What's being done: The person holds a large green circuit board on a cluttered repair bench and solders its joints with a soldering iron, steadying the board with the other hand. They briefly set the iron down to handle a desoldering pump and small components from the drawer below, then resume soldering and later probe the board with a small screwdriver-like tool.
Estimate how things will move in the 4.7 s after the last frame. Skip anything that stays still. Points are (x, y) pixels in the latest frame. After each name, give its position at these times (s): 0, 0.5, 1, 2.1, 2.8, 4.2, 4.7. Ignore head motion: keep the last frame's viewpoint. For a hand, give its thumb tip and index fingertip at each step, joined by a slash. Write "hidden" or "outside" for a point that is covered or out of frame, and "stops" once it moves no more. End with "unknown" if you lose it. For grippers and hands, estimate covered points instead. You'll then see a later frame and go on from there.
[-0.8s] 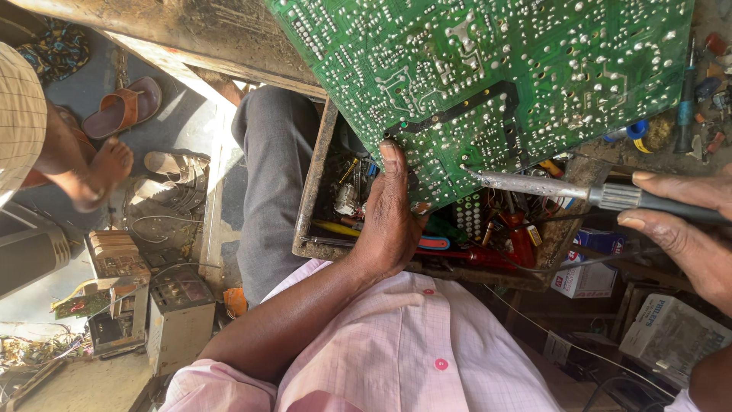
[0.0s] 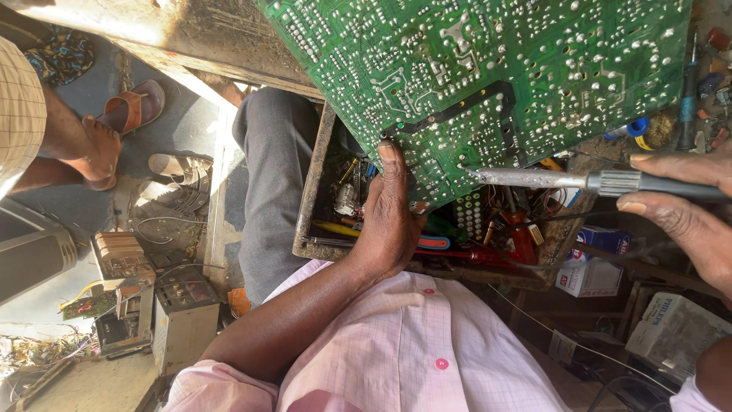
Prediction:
large green circuit board: (486, 63) (487, 60) (471, 58) (469, 34) (481, 33) (474, 25) (428, 31)
black-handled soldering iron: (606, 182) (588, 216) (566, 228) (604, 199) (613, 205) (642, 183) outside
left hand: (385, 149)/(431, 153) (388, 150)/(429, 157) (410, 155)/(435, 163) (453, 160)/(450, 147) (448, 163)/(438, 141) (432, 181)/(443, 155) (431, 220)/(429, 178)
right hand: (647, 199)/(641, 169) (607, 233)/(619, 209) (574, 242)/(591, 220) (611, 208)/(621, 180) (603, 213)/(612, 185) (700, 203)/(691, 183) outside

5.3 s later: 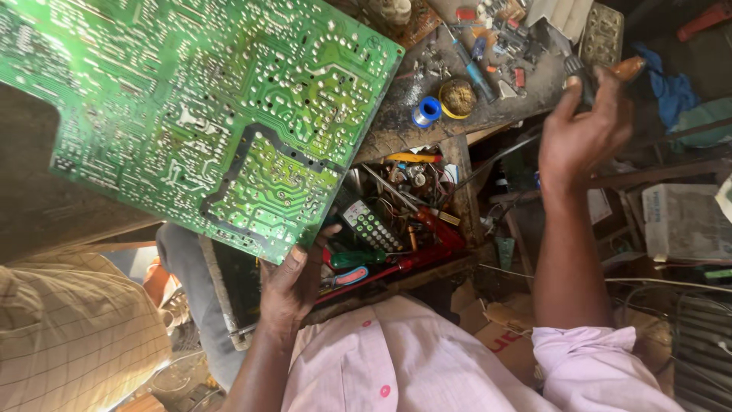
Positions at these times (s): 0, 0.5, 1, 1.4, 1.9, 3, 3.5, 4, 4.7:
large green circuit board: (206, 109) (198, 85) (199, 89) (197, 93) (204, 93) (276, 91) stops
black-handled soldering iron: (572, 63) (544, 73) stops
small blue and grey screwdriver: (471, 66) (471, 66) (513, 39) (560, 110) (518, 99) (333, 209) (343, 211) (363, 202) (360, 206)
left hand: (301, 251)/(299, 203) (287, 261)/(301, 203) (287, 264)/(308, 207) (290, 261)/(309, 205) (308, 252)/(317, 211) (337, 240)/(336, 203) stops
right hand: (576, 89)/(589, 73) (509, 93)/(518, 82) (523, 71)/(535, 72) (589, 94)/(593, 85) (551, 108)/(553, 98) (379, 218)/(380, 220) (387, 215)/(393, 207) (404, 199)/(407, 187) (403, 202)/(408, 192)

